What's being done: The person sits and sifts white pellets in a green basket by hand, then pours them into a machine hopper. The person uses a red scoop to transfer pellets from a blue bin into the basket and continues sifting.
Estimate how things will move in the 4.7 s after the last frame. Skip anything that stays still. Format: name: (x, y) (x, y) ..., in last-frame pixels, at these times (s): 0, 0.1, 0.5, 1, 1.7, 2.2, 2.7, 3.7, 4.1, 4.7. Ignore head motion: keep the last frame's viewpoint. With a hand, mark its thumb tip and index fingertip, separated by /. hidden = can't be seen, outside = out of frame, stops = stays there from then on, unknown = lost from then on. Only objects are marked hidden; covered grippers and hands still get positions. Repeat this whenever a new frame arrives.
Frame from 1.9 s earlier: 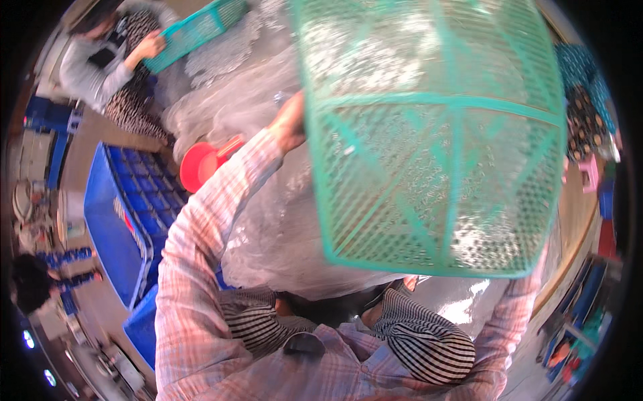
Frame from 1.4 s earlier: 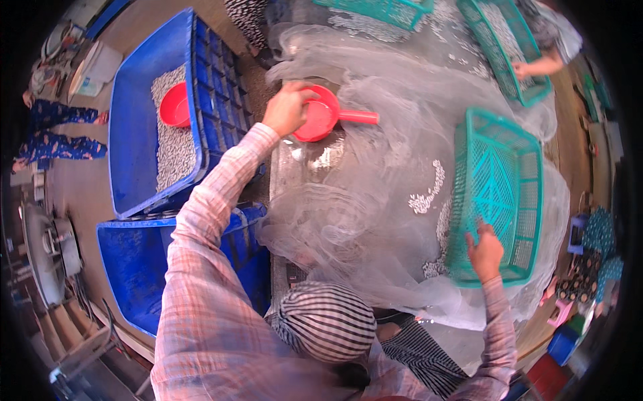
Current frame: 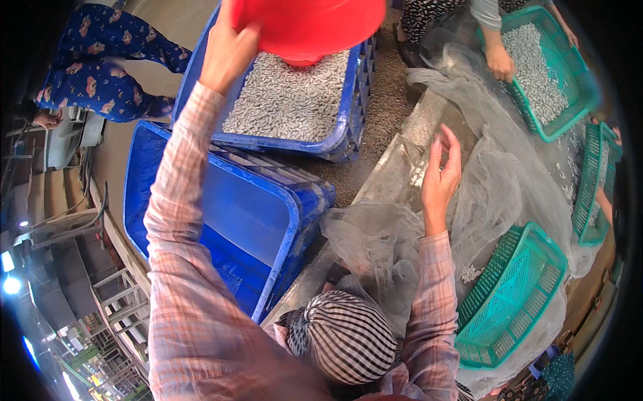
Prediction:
red plastic scoop: (306, 18) (300, 51) (302, 72) (309, 92) (296, 130) (278, 40) (551, 204) (405, 2) (285, 59) (329, 62)
left hand: (266, 29)/(265, 3) (271, 48)/(271, 18) (288, 68)/(298, 51) (293, 95)/(315, 74) (273, 130)/(281, 127) (255, 52)/(261, 52) (534, 197)/(533, 174) (359, 26)/outside (269, 70)/(272, 35) (313, 76)/(317, 43)
right hand: (430, 146)/(441, 130) (428, 154)/(438, 142) (411, 181)/(423, 163) (408, 182)/(420, 164) (413, 180)/(424, 163) (416, 177)/(425, 162) (508, 239)/(517, 237) (483, 229)/(489, 224) (410, 182)/(422, 165) (413, 191)/(425, 174)

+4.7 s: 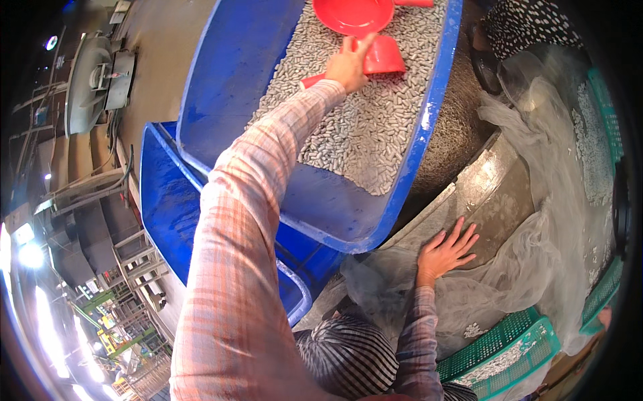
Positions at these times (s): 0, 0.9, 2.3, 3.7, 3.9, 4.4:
red plastic scoop: (380, 57) (378, 108) (324, 38) (600, 272) hidden (316, 37)
left hand: (358, 71)/(367, 31) (358, 108)/(383, 91) (279, 47)/(300, 29) unknown

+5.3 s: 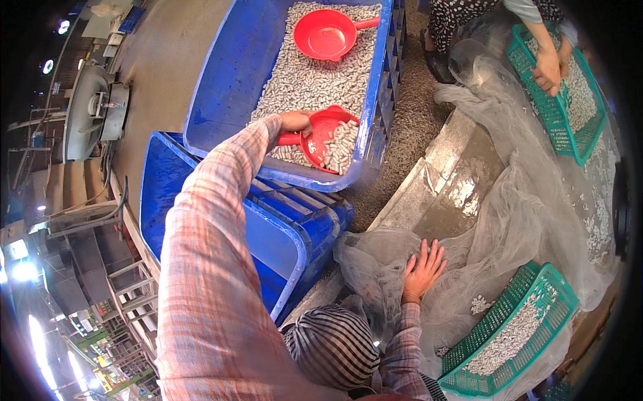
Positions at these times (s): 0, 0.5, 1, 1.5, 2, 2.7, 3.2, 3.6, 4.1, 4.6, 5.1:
green plastic basket: (510, 331) (510, 331) (510, 331) (510, 331) (523, 335) (514, 320) (504, 344) (520, 357) (527, 381) (523, 381) (520, 370)
red plastic scoop: (331, 139) (301, 47) (577, 300) (574, 321) (267, 59) hidden hidden hidden hidden hidden hidden
left hand: (305, 134)/(328, 120) (272, 60)/(279, 52) (554, 308)/(599, 246) (563, 312)/(567, 338) (292, 3)/outside (451, 193)/(455, 205) (505, 232)/(517, 220) (500, 325)/(520, 315) (490, 315)/(507, 312) (447, 340)/(455, 343) (471, 372)/(485, 375)
right hand: (416, 257)/(425, 240) (418, 254)/(431, 238) (419, 303)/(424, 295) (430, 334)/(434, 326) (506, 383)/(516, 387) (477, 374)/(478, 373) (497, 395)/(499, 393) (501, 387)/(506, 388) (507, 396)/(513, 393) stops

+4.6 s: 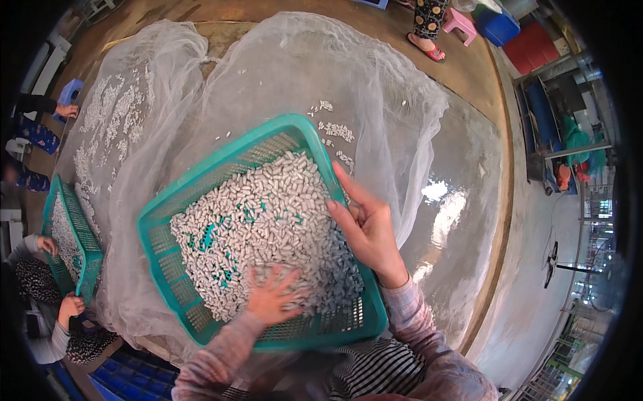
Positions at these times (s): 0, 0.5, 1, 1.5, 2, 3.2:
green plastic basket: (261, 236) (241, 266) (242, 262) (237, 271) (226, 274) (230, 282)
left hand: (295, 309)/(301, 288) (334, 249)/(333, 222) (283, 266)/(265, 238) (340, 234)/(327, 198) (276, 208)/(251, 180) (223, 217)/(199, 205)

